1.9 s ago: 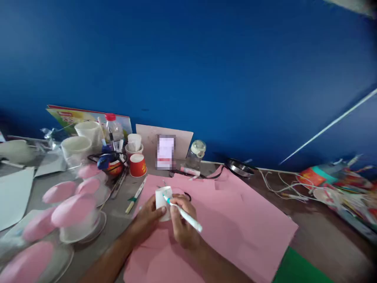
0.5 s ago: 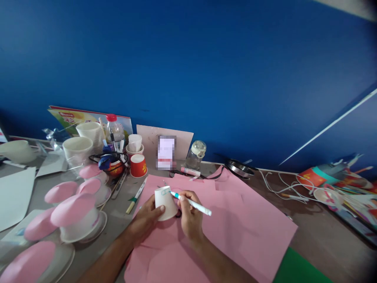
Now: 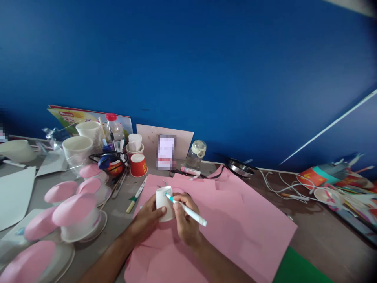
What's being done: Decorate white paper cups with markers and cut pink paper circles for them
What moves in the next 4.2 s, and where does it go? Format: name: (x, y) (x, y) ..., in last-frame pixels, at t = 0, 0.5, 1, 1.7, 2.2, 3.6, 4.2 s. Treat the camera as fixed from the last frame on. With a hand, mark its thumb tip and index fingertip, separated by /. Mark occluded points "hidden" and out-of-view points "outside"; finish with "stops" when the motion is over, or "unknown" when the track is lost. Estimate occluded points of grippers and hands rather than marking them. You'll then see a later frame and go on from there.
white and teal marker: (187, 210) (191, 203) (194, 197) (187, 208) stops
right hand: (177, 202)/(173, 201) (183, 194)/(178, 196) (190, 191)/(186, 183) (183, 204)/(173, 198) (179, 205)/(174, 199) stops

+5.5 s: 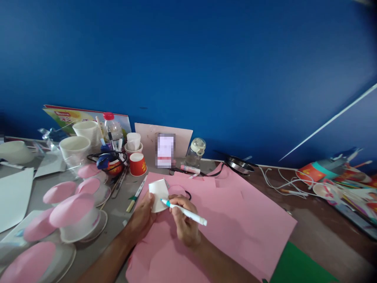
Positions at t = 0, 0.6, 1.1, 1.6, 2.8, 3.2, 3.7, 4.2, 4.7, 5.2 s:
white and teal marker: (184, 211) (183, 212) (179, 217) (178, 217) (181, 215) (187, 208) (184, 209) (187, 205) (190, 201) (191, 199)
right hand: (176, 206)/(170, 204) (174, 208)/(168, 207) (171, 213)/(165, 207) (169, 213)/(164, 209) (172, 208)/(166, 207) (178, 203)/(172, 203) (175, 204)/(169, 204) (178, 198)/(172, 200) (182, 194)/(177, 198) (183, 192)/(178, 197)

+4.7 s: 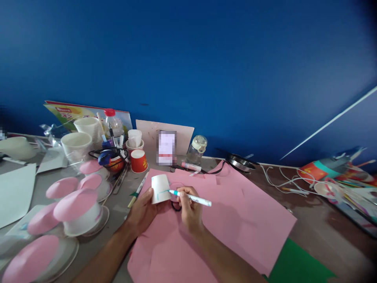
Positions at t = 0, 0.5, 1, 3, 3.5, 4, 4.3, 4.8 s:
white paper cup: (161, 189) (160, 189) (159, 188) (165, 199) stops
left hand: (154, 186)/(164, 185) (153, 186)/(163, 184) (152, 185)/(163, 182) (162, 194)/(171, 187) stops
right hand: (183, 191)/(178, 195) (184, 189)/(179, 193) (190, 187)/(184, 190) (185, 191)/(178, 191) (183, 192)/(178, 190) (182, 192)/(177, 191) (184, 192)/(178, 192) (185, 189)/(179, 190)

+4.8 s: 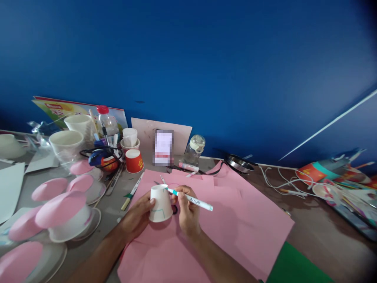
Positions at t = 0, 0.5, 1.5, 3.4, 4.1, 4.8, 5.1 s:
white paper cup: (160, 203) (160, 203) (160, 203) (158, 202) (153, 199) (155, 201) (158, 204)
white and teal marker: (190, 199) (192, 196) (190, 202) (181, 211) (183, 211) (188, 208) (188, 205)
right hand: (181, 192)/(174, 193) (182, 187)/(176, 190) (180, 194)/(173, 196) (174, 199)/(171, 187) (172, 206)/(164, 208) (176, 201)/(169, 200) (177, 198)/(171, 196)

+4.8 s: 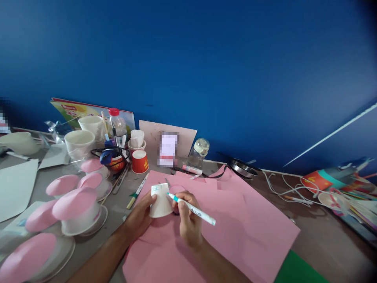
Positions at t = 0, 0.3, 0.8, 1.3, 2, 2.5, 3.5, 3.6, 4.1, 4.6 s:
left hand: (159, 194)/(167, 188) (161, 197)/(170, 191) (166, 204)/(171, 193) stops
right hand: (181, 201)/(175, 200) (182, 198)/(177, 197) (181, 199)/(175, 197) (181, 199)/(176, 197) (187, 196)/(181, 195) (182, 201)/(176, 199) (177, 205)/(173, 200) (177, 206)/(173, 200) (179, 204)/(173, 200) (182, 198)/(176, 197)

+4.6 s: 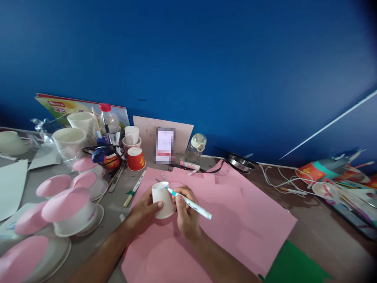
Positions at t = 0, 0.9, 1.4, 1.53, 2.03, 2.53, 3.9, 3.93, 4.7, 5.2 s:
white paper cup: (163, 200) (162, 200) (163, 200) (162, 200) (163, 200) (162, 199) (173, 193) (173, 192) (167, 193) (169, 195)
white and teal marker: (190, 204) (189, 206) (192, 201) (192, 202) (191, 202) (196, 200) (195, 193) (195, 193) (192, 193) (184, 199)
left hand: (164, 202)/(167, 187) (163, 201)/(167, 187) (163, 202)/(167, 187) (163, 201)/(167, 187) (164, 202)/(166, 187) (162, 201)/(166, 188) (162, 200)/(164, 182) (163, 201)/(166, 184) (168, 207)/(171, 190) (173, 210)/(168, 186)
right hand: (179, 195)/(173, 194) (177, 199)/(171, 197) (181, 195)/(175, 194) (181, 195)/(174, 195) (179, 196)/(174, 195) (186, 190)/(182, 181) unknown

